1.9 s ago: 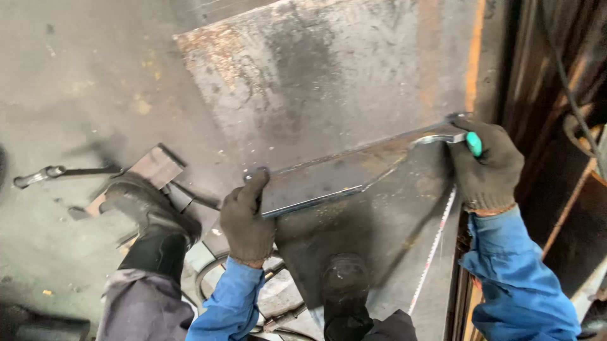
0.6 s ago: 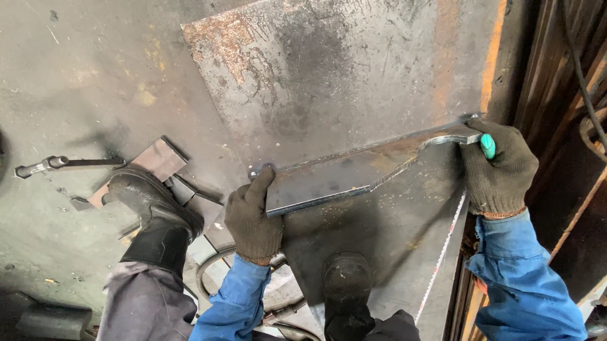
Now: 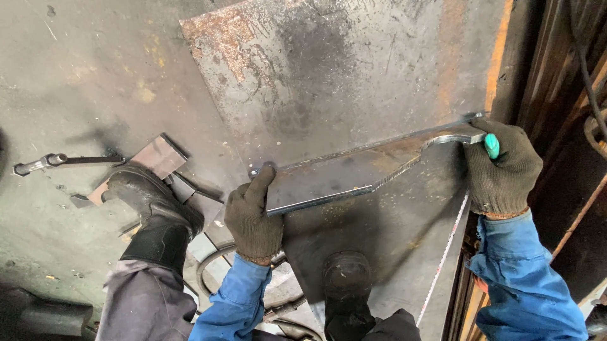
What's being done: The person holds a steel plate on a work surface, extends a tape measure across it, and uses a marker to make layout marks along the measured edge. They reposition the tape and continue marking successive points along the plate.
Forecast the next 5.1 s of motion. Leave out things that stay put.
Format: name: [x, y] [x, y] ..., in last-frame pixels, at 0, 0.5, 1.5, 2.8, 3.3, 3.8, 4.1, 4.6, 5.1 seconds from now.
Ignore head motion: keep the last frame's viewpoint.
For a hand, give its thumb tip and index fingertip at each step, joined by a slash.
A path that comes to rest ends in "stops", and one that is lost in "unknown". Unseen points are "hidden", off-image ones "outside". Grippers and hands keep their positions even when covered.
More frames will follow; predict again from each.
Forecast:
shaped steel plate with curved notch: [370, 169] [364, 164] [361, 92] [354, 82] [351, 83] [346, 84] [345, 85] [346, 81] [351, 87]
green marker: [491, 145] [482, 137] [330, 177] [442, 79] [438, 82] [419, 87] [387, 99] [344, 118] [274, 159]
left hand: [276, 194]/[267, 169] [268, 191]/[259, 169] [307, 109]/[303, 84] [319, 109]/[312, 91] [315, 112]/[309, 94] [311, 114]/[305, 95] [309, 113]/[304, 95] [312, 113]/[305, 95] [315, 115]/[310, 101]
right hand: [472, 139]/[479, 128] [461, 130]/[467, 118] [315, 182]/[313, 158] [432, 74]/[443, 68] [429, 77]/[439, 70] [413, 82]/[421, 76] [380, 94]/[390, 83] [338, 111]/[347, 105] [265, 154]/[272, 144]

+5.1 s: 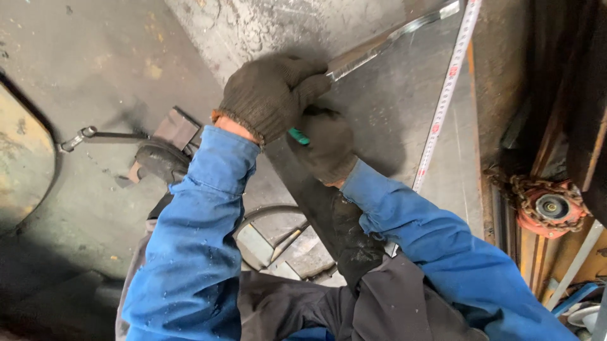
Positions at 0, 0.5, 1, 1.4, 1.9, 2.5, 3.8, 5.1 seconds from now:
shaped steel plate with curved notch: [360, 54] [361, 57] [356, 58] [356, 50] [350, 63] stops
green marker: [298, 136] [289, 135] [391, 86] [516, 144] [425, 187] [465, 199] [466, 190] [480, 185]
white measuring tape strip: [423, 169] [423, 169] [423, 169] [423, 169] [446, 172] [494, 193] [505, 185] [498, 169]
left hand: [323, 84]/[321, 74] [325, 87]/[321, 69] [325, 84]/[322, 67] [325, 82]/[315, 54] [288, 156]/[287, 138] [335, 181]/[328, 153] [425, 107]/[442, 64] [428, 108]/[433, 64]
right hand: [289, 133]/[294, 123] [275, 135]/[288, 122] [378, 90]/[384, 90] [512, 144]/[519, 135] [415, 184]/[424, 179] [456, 199]/[460, 189] [461, 188]/[459, 184] [476, 182]/[480, 171]

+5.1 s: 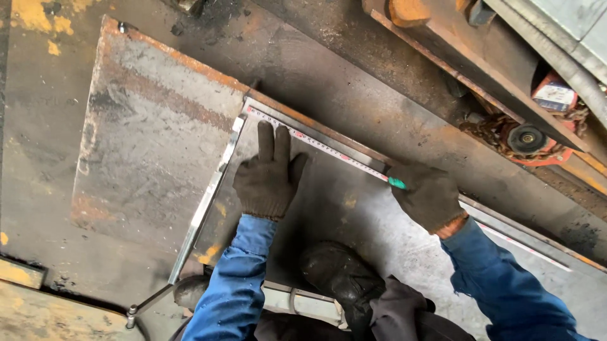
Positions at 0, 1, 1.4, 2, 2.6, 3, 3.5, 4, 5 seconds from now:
left hand: [304, 157]/[280, 130] [304, 158]/[283, 130] [301, 157]/[281, 127] [299, 161]/[278, 131] [297, 156]/[277, 128] [296, 157]/[278, 128] [295, 157]/[275, 129] [296, 156]/[274, 127] [292, 151]/[274, 126]

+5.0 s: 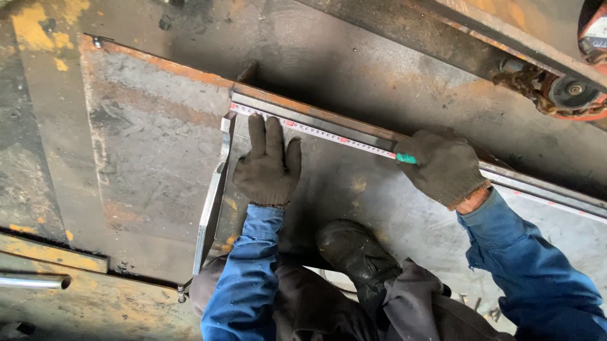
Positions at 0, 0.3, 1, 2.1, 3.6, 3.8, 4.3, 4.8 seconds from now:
green marker: [406, 158] [407, 159] [409, 159] [412, 154] [323, 155] stops
white measuring tape strip: [389, 154] [390, 155] [392, 156] [389, 153] [382, 164] stops
left hand: [294, 139]/[270, 117] [296, 141]/[270, 116] [295, 141]/[274, 119] [293, 138]/[274, 116] [296, 148]/[278, 127] stops
right hand: [401, 162]/[400, 151] [400, 162]/[400, 149] [403, 163]/[402, 152] [397, 162]/[399, 150] [314, 159]/[318, 142] stops

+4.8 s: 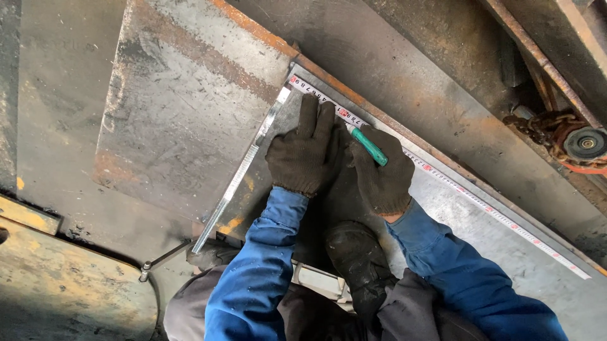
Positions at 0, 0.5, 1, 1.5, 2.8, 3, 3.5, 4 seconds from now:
white measuring tape strip: [427, 168] [431, 165] [439, 163] [437, 162] [435, 162] [436, 162] [435, 162] [432, 166]

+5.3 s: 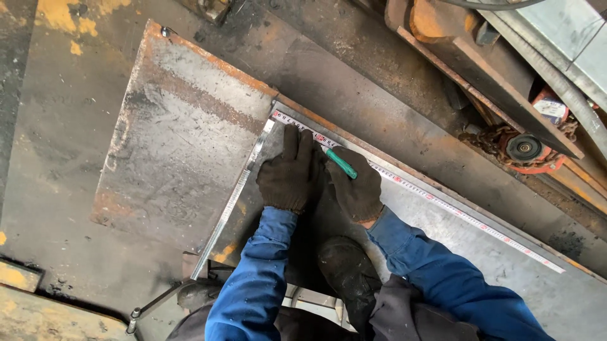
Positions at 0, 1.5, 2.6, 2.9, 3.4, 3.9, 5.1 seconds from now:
green marker: [340, 163] [338, 160] [341, 161] [382, 163] [377, 166] stops
white measuring tape strip: [400, 181] [397, 179] [397, 178] [423, 193] [421, 189] stops
right hand: [332, 165]/[336, 151] [330, 163]/[333, 149] [335, 165]/[338, 151] [373, 158]/[378, 142] [369, 170]/[368, 157] stops

